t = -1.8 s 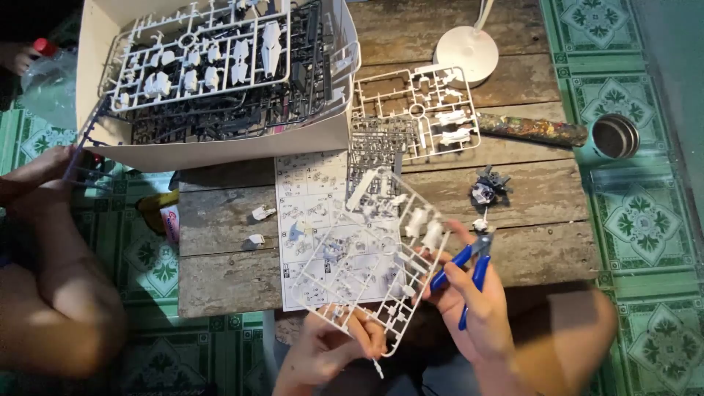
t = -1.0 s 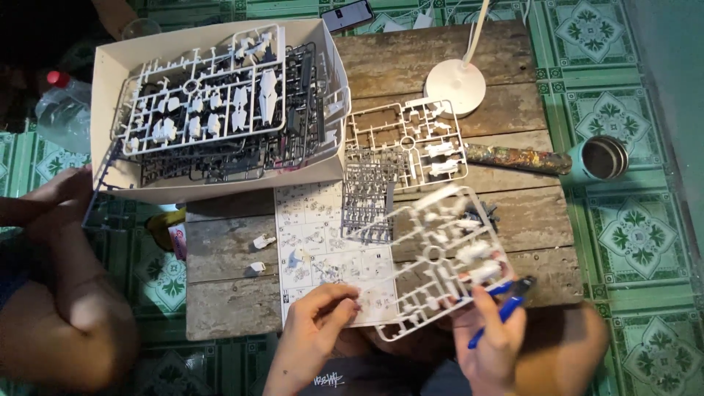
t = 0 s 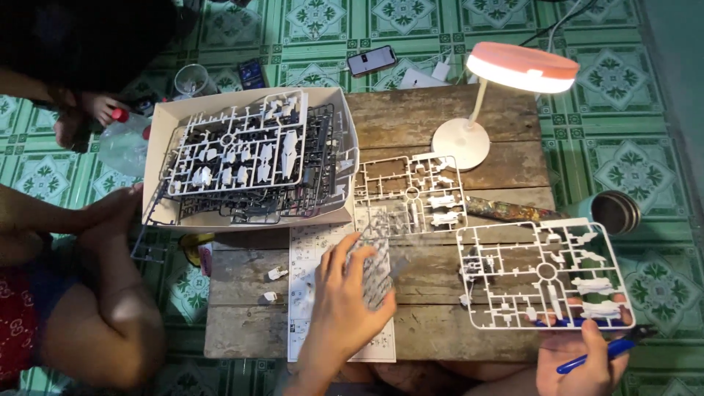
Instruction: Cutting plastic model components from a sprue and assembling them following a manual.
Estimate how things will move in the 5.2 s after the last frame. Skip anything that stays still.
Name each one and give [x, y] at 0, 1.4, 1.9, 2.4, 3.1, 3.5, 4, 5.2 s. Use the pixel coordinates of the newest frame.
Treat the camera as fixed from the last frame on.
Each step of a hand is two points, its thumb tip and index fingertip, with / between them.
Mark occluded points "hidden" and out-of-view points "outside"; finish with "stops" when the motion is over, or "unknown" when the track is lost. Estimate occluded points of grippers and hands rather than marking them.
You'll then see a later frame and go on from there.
blue-handled nippers: [611, 344] [615, 336] [614, 338] [524, 241] [302, 125] [366, 146] [533, 267] [571, 309]
white sprue with sparse parts: [543, 274] [556, 264] [554, 268] [445, 197] [390, 179] stops
small grey sprue: [376, 259] [256, 267] stops
white sprue with armor plates: [234, 145] [234, 145] [234, 145] [234, 145] [246, 144] [243, 149] [394, 261] [426, 310]
left hand: [392, 293]/[374, 255] [342, 279]/[342, 261] [379, 252]/[377, 229] [204, 199]/[205, 183] [201, 160]/[188, 150] [144, 168]/[150, 150] [293, 293]/[292, 256] [329, 297]/[343, 280]
right hand: [593, 326]/[624, 310] [595, 318]/[647, 288] [587, 320]/[644, 291] [485, 235]/[513, 193] [292, 136]/[300, 109] [330, 151]/[338, 101] [490, 266]/[504, 231] [525, 307]/[532, 277]

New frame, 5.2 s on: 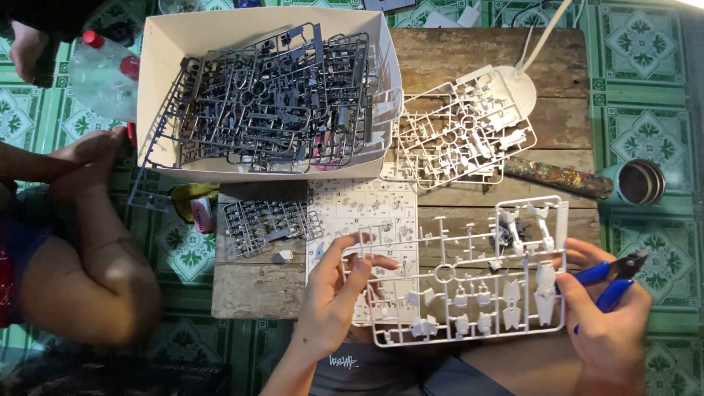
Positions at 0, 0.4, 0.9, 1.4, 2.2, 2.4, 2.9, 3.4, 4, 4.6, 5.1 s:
blue-handled nippers: [612, 277] [625, 286] [489, 333] [425, 328] [414, 329] [412, 329] [411, 334] [405, 344] [402, 341] [422, 324] [494, 316]
white sprue with armor plates: [460, 275] [428, 298] [441, 340] [463, 316] [451, 306] [450, 306] [458, 309] [460, 307] [458, 303] [452, 299] [424, 343]
left hand: [367, 259]/[376, 241] [363, 266]/[375, 254] [383, 291]/[400, 281] [386, 301]/[397, 288] [381, 308]/[391, 298] [382, 307]/[395, 301] [373, 295]/[393, 288] [374, 299]/[389, 290] [368, 299]/[386, 292] [390, 279]/[406, 282] [390, 294]/[401, 285]
right hand: [560, 274]/[569, 244] [598, 288]/[582, 255] [472, 345]/[457, 342] [419, 340]/[406, 358] [399, 336]/[403, 362] [395, 336]/[407, 364] [408, 345]/[389, 365] [415, 343]/[386, 376] [406, 329]/[392, 373] [428, 305]/[415, 338] [458, 307]/[451, 292]

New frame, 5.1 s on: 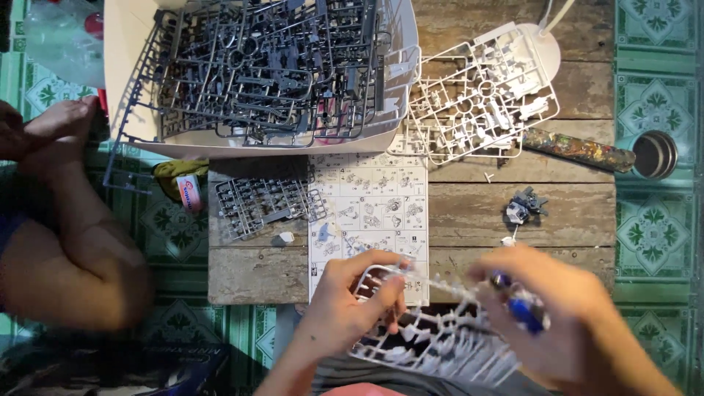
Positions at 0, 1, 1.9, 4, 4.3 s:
blue-handled nippers: [519, 306] [514, 271] [424, 286] [641, 316] [625, 319]
white sprue with armor plates: [435, 328] [445, 349] [298, 113] [279, 91] [279, 91]
small white model part: hidden hidden hidden [404, 281] [412, 293]
left hand: [404, 282]/[414, 272] [447, 316]/[453, 315] [130, 97]/[116, 52] [399, 288]/[402, 271] [397, 291]/[398, 271]
right hand: [480, 295]/[472, 280] [474, 312]/[461, 301] [454, 284]/[420, 268] [629, 315]/[639, 315] [611, 313]/[638, 316]

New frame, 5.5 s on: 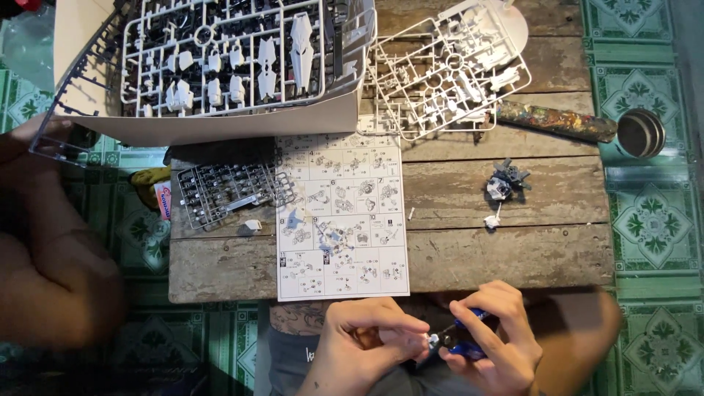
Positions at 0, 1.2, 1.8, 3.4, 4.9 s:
blue-handled nippers: [462, 335] [471, 346] [480, 348] [612, 348] [498, 354]
small white model part: [432, 341] [445, 350] [437, 338] [484, 363] [468, 350]
left hand: [426, 339]/[427, 331] [450, 372]/[453, 331] [439, 350]/[443, 327] [493, 371]/[492, 351] [470, 366]/[464, 365]
right hand: [450, 354]/[454, 306] [455, 359]/[462, 316] [475, 364]/[471, 309] [639, 371]/[613, 327] [477, 351]/[485, 321]

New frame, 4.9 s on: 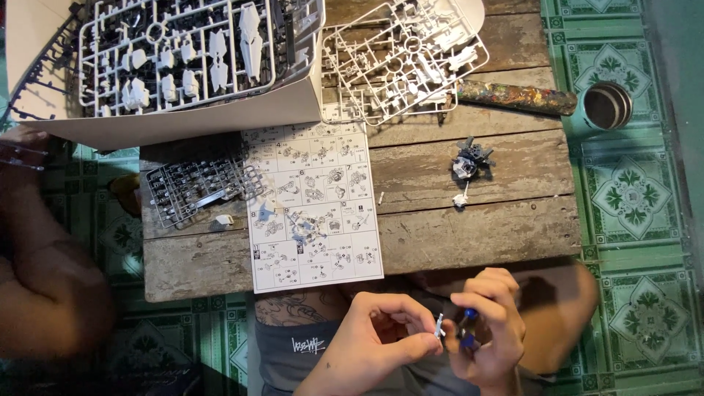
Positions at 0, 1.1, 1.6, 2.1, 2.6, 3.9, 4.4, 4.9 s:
blue-handled nippers: [468, 328] [462, 329] [608, 318] [478, 313] [458, 329] [489, 336] [493, 293] [496, 253]
small white model part: [439, 326] [441, 332] [441, 326] [430, 319] [432, 329] [431, 327] [352, 284] [332, 275]
left hand: [441, 342]/[436, 340] [444, 348]/[437, 350] [444, 338]/[434, 338] [430, 322]/[434, 319] [425, 328]/[429, 329] [426, 325]/[431, 326] [346, 287]/[346, 284] [334, 276]/[327, 262]
right hand: [448, 326]/[455, 297] [445, 318]/[448, 299] [602, 303]/[598, 303] [470, 322]/[461, 280] [444, 337]/[446, 298] [488, 333]/[483, 303] outside [486, 263]/[496, 245]

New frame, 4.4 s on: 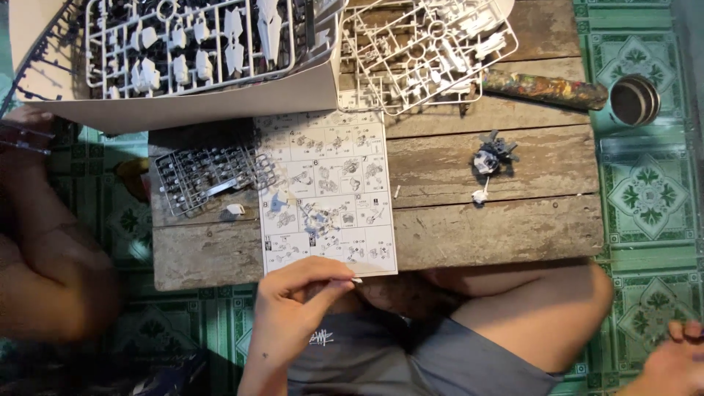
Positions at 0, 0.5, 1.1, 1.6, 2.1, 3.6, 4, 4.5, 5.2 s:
blue-handled nippers: [499, 292] [503, 251] [425, 202] [422, 210] stops
small white model part: [356, 280] [337, 272] [297, 257] [290, 267] [327, 278] [364, 303] [364, 305] [369, 310] [366, 325]
tiny white peg part: [397, 191] [397, 191] hidden hidden [429, 276] [368, 296] [362, 296] [362, 296] [367, 313]
left hand: [350, 284]/[351, 280] [338, 272]/[331, 257] [297, 261]/[295, 253] [282, 270]/[287, 267] [320, 281]/[324, 277] [366, 305]/[363, 300] [367, 307]/[364, 302] [374, 314]/[366, 307] [368, 331]/[357, 330]
right hand: outside [493, 261]/[504, 243] [401, 200]/[389, 196] [435, 222]/[434, 220] [447, 289]/[446, 291] [386, 318]/[386, 306] [377, 314]/[378, 305] [379, 322]/[372, 311] [378, 339]/[384, 331]

